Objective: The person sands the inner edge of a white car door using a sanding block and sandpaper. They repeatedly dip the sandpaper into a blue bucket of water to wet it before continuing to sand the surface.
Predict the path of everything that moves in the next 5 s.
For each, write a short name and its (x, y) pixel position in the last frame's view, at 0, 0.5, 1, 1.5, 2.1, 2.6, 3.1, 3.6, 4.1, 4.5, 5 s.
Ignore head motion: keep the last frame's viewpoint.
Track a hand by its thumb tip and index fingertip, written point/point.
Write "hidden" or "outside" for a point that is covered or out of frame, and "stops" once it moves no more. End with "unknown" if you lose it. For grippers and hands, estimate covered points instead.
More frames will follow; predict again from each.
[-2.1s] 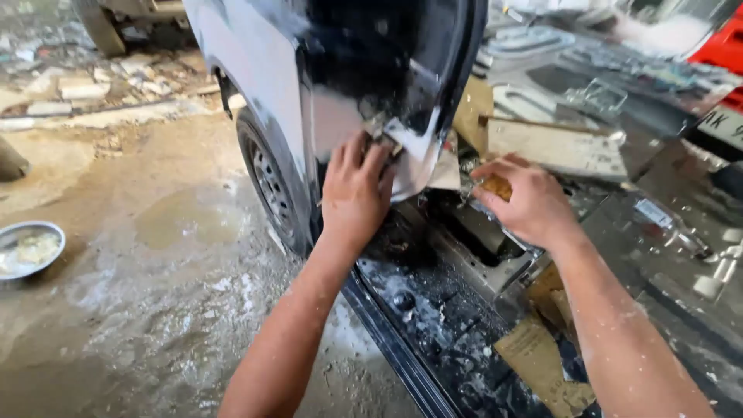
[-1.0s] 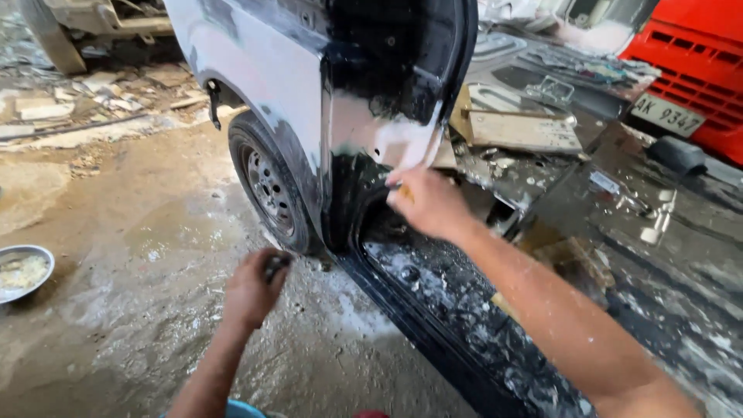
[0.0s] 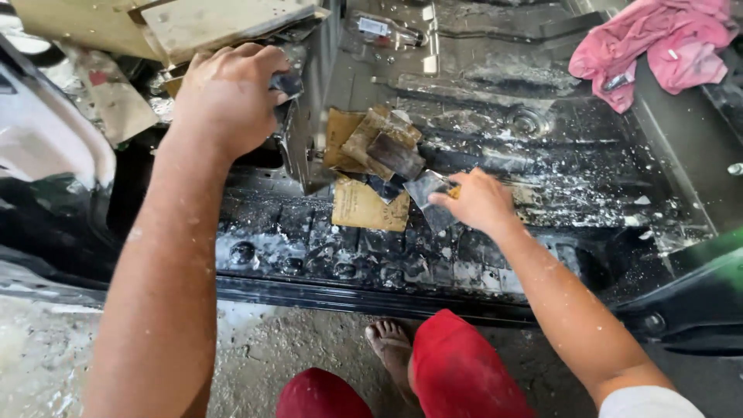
grey sanding block: (282, 84) (242, 88) stops
grey sandpaper sheet: (432, 197) (424, 203) outside outside outside (96, 397) (113, 365) (45, 393) (121, 334) (103, 316) (67, 300)
small orange sponge: (455, 192) (464, 189) outside outside outside (129, 363) (139, 337) (127, 357) (157, 337) (158, 307) (132, 276)
left hand: (275, 100)/(285, 64) (325, 263)/(316, 244) outside outside outside outside outside outside (83, 361)/(104, 364) (87, 341)/(87, 344) (22, 307)/(36, 302)
right hand: (428, 197)/(452, 174) (432, 204)/(439, 194) outside outside outside (111, 393)/(115, 380) (121, 371)/(135, 355) (110, 402)/(124, 378) (98, 354)/(139, 353) (100, 318)/(117, 318) (76, 285)/(102, 280)

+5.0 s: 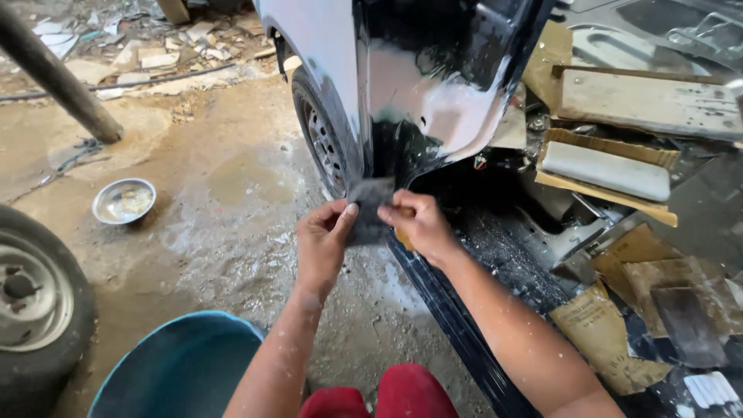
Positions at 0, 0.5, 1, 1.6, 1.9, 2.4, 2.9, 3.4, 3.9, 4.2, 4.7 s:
grey sandpaper sheet: (369, 211) (351, 205) (366, 200) (425, 117) (451, 101) (467, 101) (456, 98) (466, 100) (460, 94) (467, 102) (451, 100)
small orange sponge: (403, 228) (383, 238) (402, 212) (449, 241) (490, 292) (468, 292) stops
left hand: (365, 202)/(367, 204) (361, 195)/(357, 196) (380, 199)/(372, 192) (415, 120)/(429, 105) (442, 93)/(461, 82) (460, 91)/(471, 87) (449, 92)/(468, 88) (453, 97)/(475, 90) (444, 97)/(469, 93) (456, 95)/(476, 96) (446, 94)/(459, 85)
right hand: (379, 207)/(389, 216) (369, 203)/(364, 205) (377, 215)/(378, 202) (429, 237)/(428, 226) (472, 282)/(475, 272) (459, 285)/(460, 279) stops

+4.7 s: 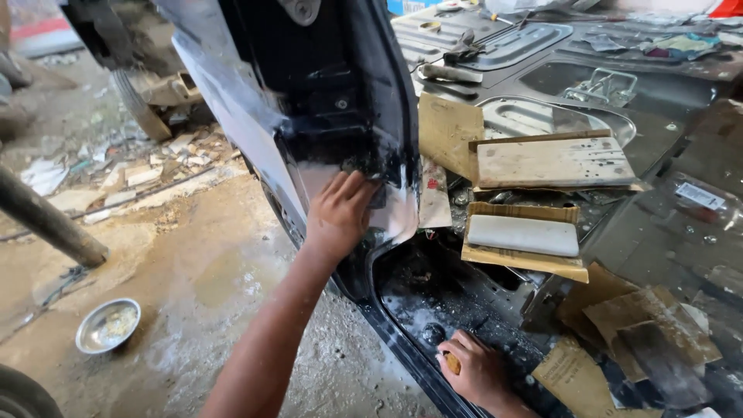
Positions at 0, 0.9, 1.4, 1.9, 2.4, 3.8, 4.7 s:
grey sandpaper sheet: (376, 193) (385, 188) (380, 187) (332, 311) (314, 321) (380, 173) (391, 176)
small orange sponge: (452, 362) (449, 359) (449, 361) (387, 323) (283, 315) (314, 339) (308, 331)
left hand: (371, 189)/(380, 180) (379, 193)/(389, 183) (375, 187)/(377, 175) (327, 298)/(330, 300) (301, 310)/(304, 313) (325, 351)/(323, 345) (321, 342)/(323, 340)
right hand: (440, 356)/(441, 348) (437, 354)/(440, 348) (438, 357)/(440, 347) (376, 328)/(374, 303) (311, 312)/(324, 311) (384, 187)/(384, 185) (403, 188)/(395, 191)

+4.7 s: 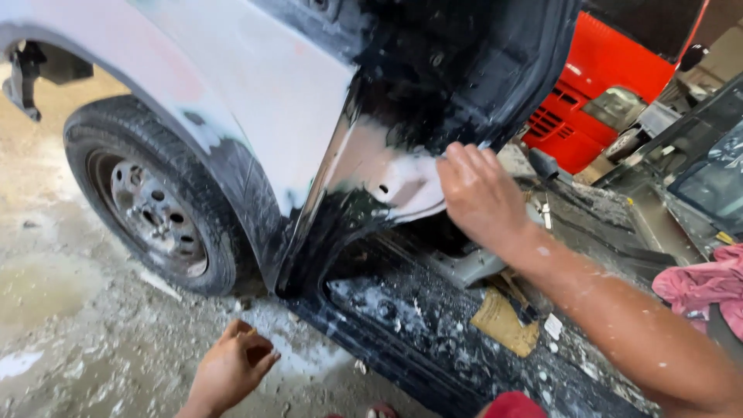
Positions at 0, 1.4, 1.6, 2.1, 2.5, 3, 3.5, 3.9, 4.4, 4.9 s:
small orange sponge: (253, 348) (249, 338) (248, 337) (251, 339) (250, 338) (246, 335) (245, 335) (247, 336) (246, 328) (247, 334)
left hand: (280, 357)/(274, 354) (275, 345)/(270, 343) (273, 341)/(267, 338) (276, 342)/(272, 341) (272, 340)/(268, 340) (273, 339)/(267, 337) stops
right hand: (463, 172)/(444, 174) (458, 164)/(453, 183) (464, 169)/(452, 175) (468, 174)/(444, 176) (457, 175)/(450, 175) (455, 181)/(451, 187) (446, 179)/(443, 180) (466, 182)/(450, 185) (455, 175)/(446, 166) (445, 175)/(449, 179)

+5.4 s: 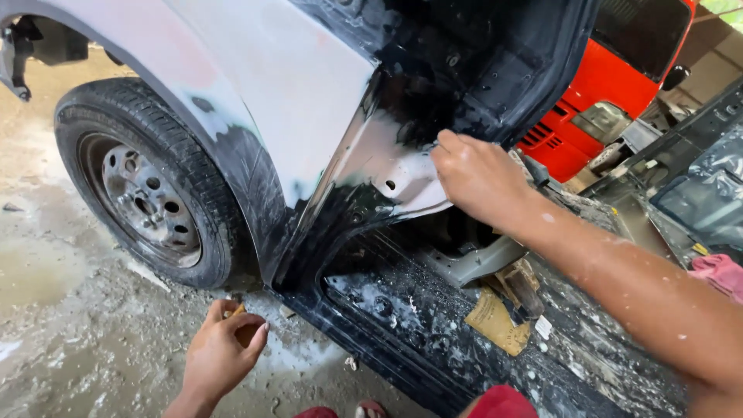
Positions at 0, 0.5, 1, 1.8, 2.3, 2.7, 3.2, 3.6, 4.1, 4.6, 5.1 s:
grey sandpaper sheet: (434, 146) (437, 148) (451, 155) (454, 157) (449, 155) (440, 147) (435, 144) (455, 134) (465, 157) (443, 151) (456, 150)
small orange sponge: (243, 323) (242, 322) (238, 321) (229, 317) (232, 320) (242, 319) (236, 315) (233, 314) (225, 322) stops
left hand: (265, 329)/(263, 326) (266, 327)/(263, 325) (265, 326)/(262, 324) (255, 320)/(254, 317) (255, 322)/(251, 318) (263, 324)/(259, 319) (260, 319)/(258, 314) (259, 317)/(257, 313) (251, 320)/(249, 315) stops
right hand: (455, 166)/(460, 177) (465, 167)/(461, 177) (471, 175)/(466, 180) (481, 177)/(458, 181) (470, 180)/(452, 176) (450, 173)/(450, 177) (455, 171)/(451, 176) (457, 157)/(465, 161) (487, 177)/(487, 186) (474, 176)/(470, 187) (480, 172)/(478, 181)

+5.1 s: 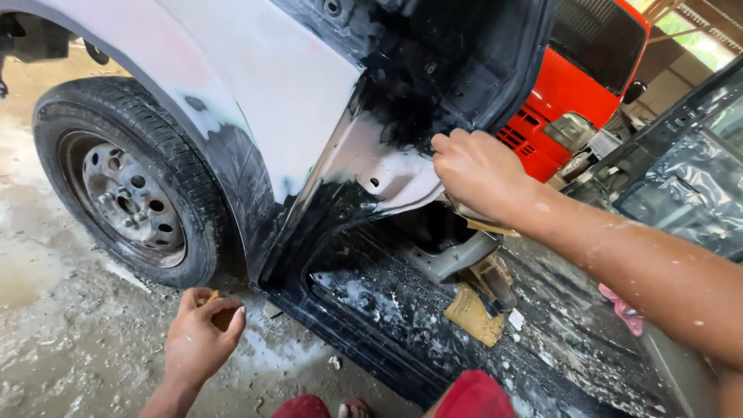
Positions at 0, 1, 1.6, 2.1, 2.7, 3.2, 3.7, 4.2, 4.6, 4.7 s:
grey sandpaper sheet: (435, 147) (446, 169) (453, 161) (457, 175) (422, 155) (430, 163) (410, 152) (413, 167) (403, 179) (394, 192)
right hand: (457, 168)/(455, 176) (455, 176)/(452, 172) (448, 178)/(453, 167) (455, 183)/(461, 187) (439, 173)/(427, 175) (441, 177)/(426, 168) (430, 171)/(408, 150) (395, 178)/(397, 161) (394, 171)/(403, 175) (386, 178)/(397, 181)

